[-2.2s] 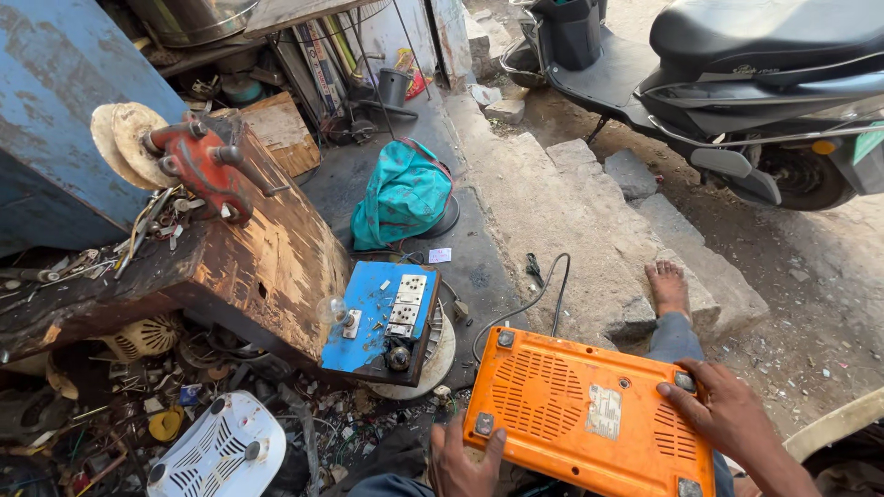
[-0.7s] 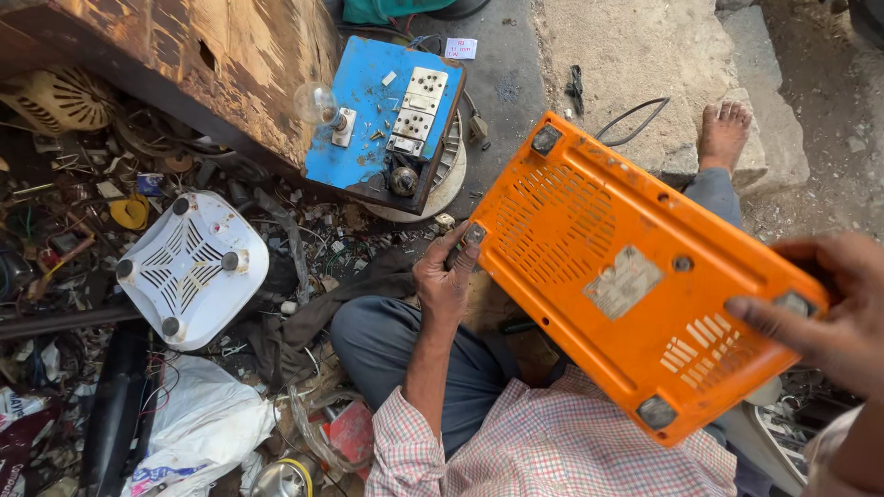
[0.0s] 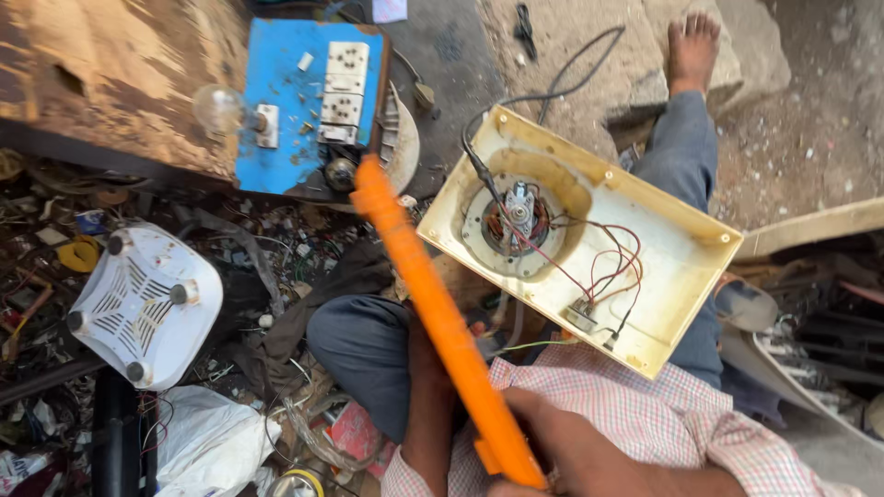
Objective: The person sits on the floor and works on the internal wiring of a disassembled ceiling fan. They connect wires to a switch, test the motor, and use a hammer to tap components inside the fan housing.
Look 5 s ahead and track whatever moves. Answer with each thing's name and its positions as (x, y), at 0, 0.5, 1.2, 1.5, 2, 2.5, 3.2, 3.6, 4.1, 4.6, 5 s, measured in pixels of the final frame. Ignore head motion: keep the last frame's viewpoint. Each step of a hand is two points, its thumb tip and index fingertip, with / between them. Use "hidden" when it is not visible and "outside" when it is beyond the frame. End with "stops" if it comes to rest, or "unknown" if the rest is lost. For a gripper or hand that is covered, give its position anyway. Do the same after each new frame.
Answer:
orange plastic base cover: (445, 324) (473, 304) (480, 257) (472, 222) (534, 145) (506, 176) (481, 170) (481, 170) (472, 169) (471, 166) (468, 190)
cream motor housing with wiring: (580, 237) (600, 239) (589, 225) (580, 227) (550, 312) stops
left hand: (415, 295)/(450, 283) (409, 285)/(447, 267) (395, 275)/(438, 244) (377, 237)/(428, 207) (421, 73)/(473, 73) (449, 285)/(447, 276) (506, 298)/(502, 302) (529, 291)/(527, 289) (514, 291)/(513, 289) (451, 306)/(436, 291) (443, 316)/(390, 280)
right hand: (503, 484)/(496, 395) (727, 229)/(763, 196) (682, 280)/(674, 292) (646, 306)/(666, 275) (645, 163)/(613, 166) (619, 163)/(589, 160) (580, 176)/(560, 156) (576, 175)/(556, 153) (546, 187)/(537, 161) (545, 192)/(533, 160) (471, 301)/(501, 224)

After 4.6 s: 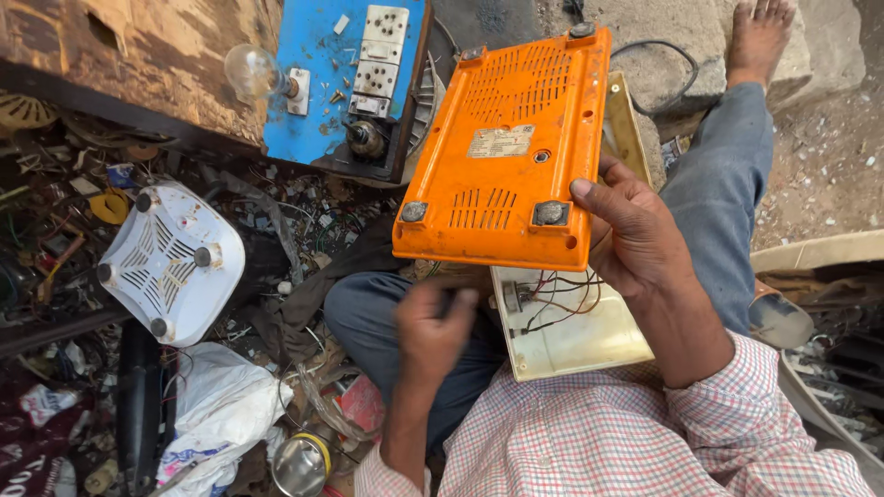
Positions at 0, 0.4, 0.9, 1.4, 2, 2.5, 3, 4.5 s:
orange plastic base cover: (508, 152) (502, 182) (443, 198) stops
cream motor housing with wiring: (573, 311) (573, 311) (573, 311) (573, 311) (572, 220) (560, 218) hidden (590, 206)
left hand: (471, 293)/(457, 277) (462, 303)/(412, 262) (447, 299)/(430, 285) (456, 275)/(440, 265) (461, 326)/(445, 319) (482, 305)/(471, 298) (403, 361)/(408, 335) (471, 317)/(473, 310)
right hand: (583, 186)/(572, 149) (493, 293)/(532, 215) (448, 347)/(447, 261) (677, 275)/(685, 247) (639, 291)/(643, 270) (516, 281)/(511, 269) unknown

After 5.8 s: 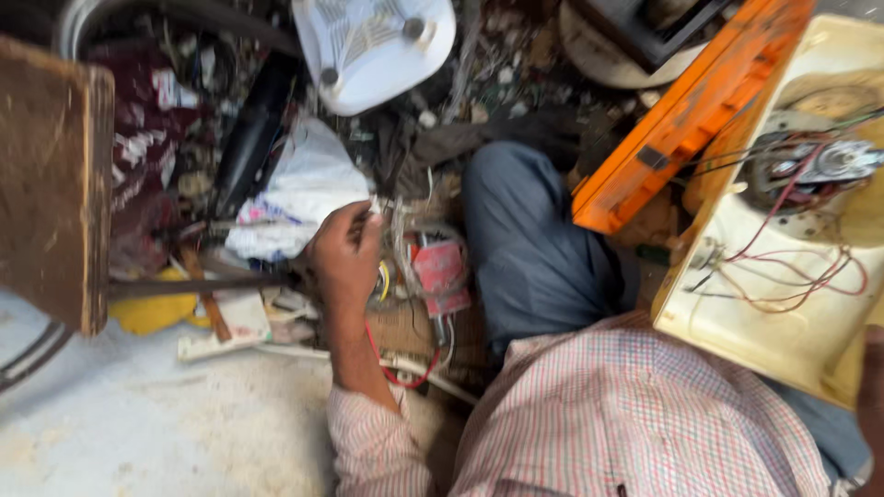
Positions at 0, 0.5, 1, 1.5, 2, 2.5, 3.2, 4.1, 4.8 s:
cream motor housing with wiring: (794, 221) (783, 230) (773, 222) (808, 216) (778, 218) (745, 219) (729, 214) (728, 223) (743, 218)
long screwdriver with pale yellow handle: hidden hidden hidden (367, 219) (707, 256) (841, 317) (754, 312) (619, 239) (573, 201)
left hand: (380, 220)/(374, 207) (441, 264)/(444, 240) (448, 250)/(443, 250) (359, 199)/(359, 198) (672, 264)/(679, 245) outside/(821, 340) (745, 363)/(760, 359) (566, 282)/(564, 254) (480, 186)/(522, 198)
right hand: (838, 340)/(849, 335) (831, 350)/(842, 339) (822, 336)/(842, 320) (823, 325)/(876, 312) (692, 278)/(707, 257) (678, 272)/(688, 261) (669, 256)/(660, 246) (641, 242)/(654, 242) (653, 253)/(662, 253)

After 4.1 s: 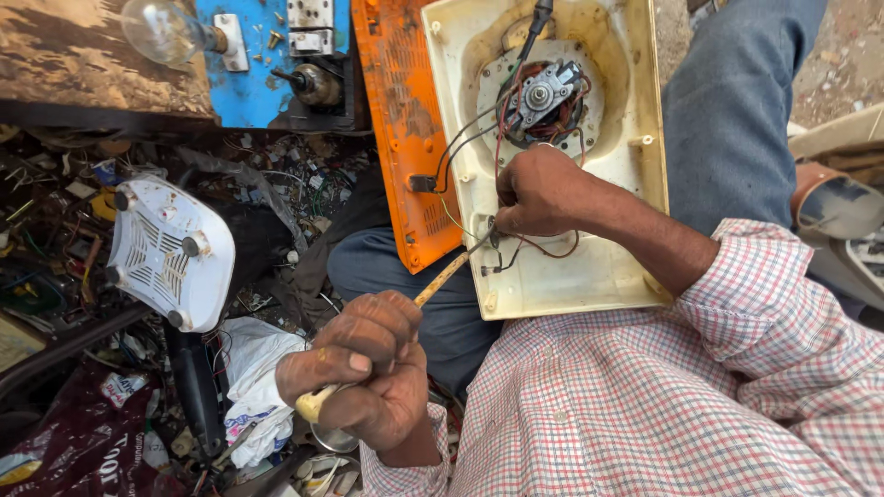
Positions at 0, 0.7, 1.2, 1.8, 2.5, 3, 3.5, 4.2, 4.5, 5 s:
long screwdriver with pale yellow handle: (387, 320) (369, 289) (367, 331) (438, 368) (383, 302) (426, 350) (537, 365) (458, 357) (470, 370) (511, 368)
left hand: (348, 409)/(357, 366) (276, 356)/(326, 326) (295, 422)/(324, 372) (454, 460)/(439, 425) (337, 349)/(350, 342) (422, 423)/(416, 392) (604, 449)/(572, 435) (508, 369)/(484, 357) (500, 409)/(484, 385) (571, 449)/(531, 389)
right hand: (503, 221)/(517, 209) (514, 226)/(526, 214) (519, 232)/(527, 219) (514, 231)/(522, 218) (524, 216)/(530, 206) (530, 231)/(529, 212) (526, 227)/(532, 214) (510, 227)/(505, 201) (515, 217)/(521, 205) (515, 227)/(522, 219)

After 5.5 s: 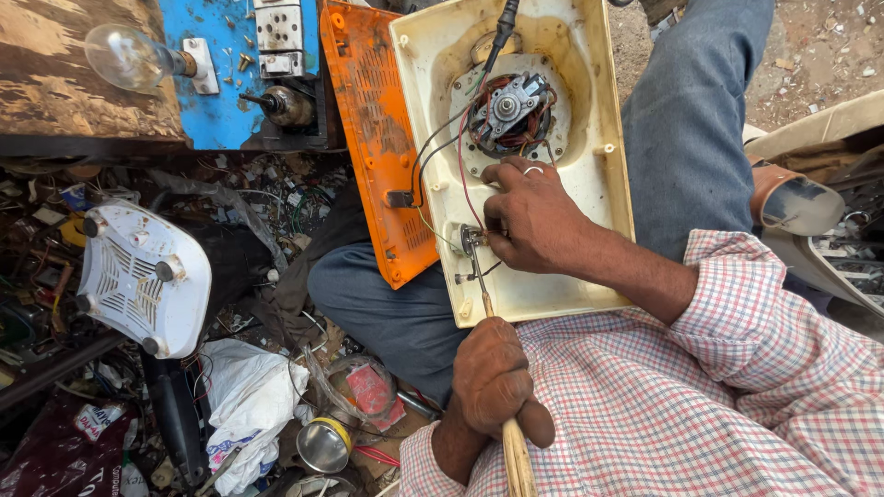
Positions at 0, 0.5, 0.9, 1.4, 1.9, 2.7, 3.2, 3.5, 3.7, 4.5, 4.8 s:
cream motor housing with wiring: (514, 156) (518, 154) (523, 154) (521, 157) (526, 155) (523, 155) (518, 152) (518, 152) (518, 152) (518, 152) (530, 171)
long screwdriver with pale yellow handle: (503, 380) (469, 379) (418, 370) (427, 395) (477, 268) (469, 261) (472, 323) (352, 356) (385, 361) (219, 460) (356, 339)
left hand: (561, 445)/(525, 389) (474, 375)/(486, 375) (418, 372)/(439, 366) (427, 467)/(420, 440) (462, 249)/(440, 221) (456, 245)/(437, 223) (468, 323)/(456, 303) (378, 361)/(378, 373) (399, 360)/(396, 364) (216, 412)/(208, 398) (369, 348)/(370, 305)
right hand: (494, 238)/(499, 228) (496, 234)/(499, 220) (502, 230)/(502, 221) (503, 239)/(508, 229) (511, 243)/(504, 226) (538, 218)/(531, 206) (539, 236)/(526, 221) (536, 215)/(522, 184) (516, 234)/(504, 210) (601, 227)/(629, 158) (623, 248)/(617, 194)

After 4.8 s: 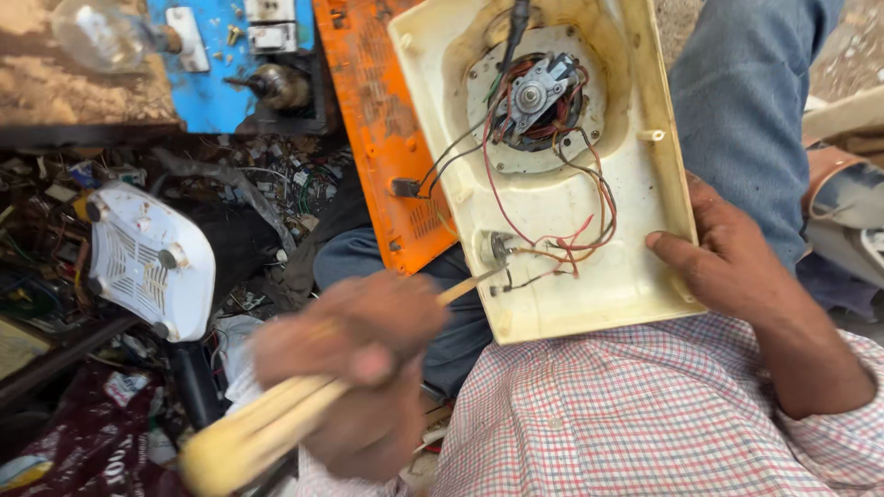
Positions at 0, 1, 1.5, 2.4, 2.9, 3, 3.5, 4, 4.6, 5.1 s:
cream motor housing with wiring: (550, 159) (537, 164) (531, 163) (534, 163) (542, 158) (539, 156) (553, 146) (555, 151) (541, 144) (541, 148)
long screwdriver with pale yellow handle: (345, 370) (466, 328) (502, 306) (462, 321) (368, 288) (359, 306) (337, 355) (442, 369) (497, 342) (420, 369)
left hand: (358, 382)/(362, 329) (518, 348)/(496, 351) (583, 350)/(542, 307) (458, 362)/(478, 329) (262, 345)/(329, 302) (254, 372)/(322, 321) (226, 456)/(298, 389) (445, 410)/(465, 368) (549, 376)/(528, 330) (465, 373)/(447, 345)
right hand: (650, 241)/(647, 179) (630, 247)/(629, 190) (624, 245)/(624, 174) (640, 228)/(640, 166) (644, 213)/(671, 144) (642, 213)/(677, 143) (520, 229)/(524, 222) (544, 233)/(542, 221) (531, 234)/(530, 221) (539, 229)/(536, 202)

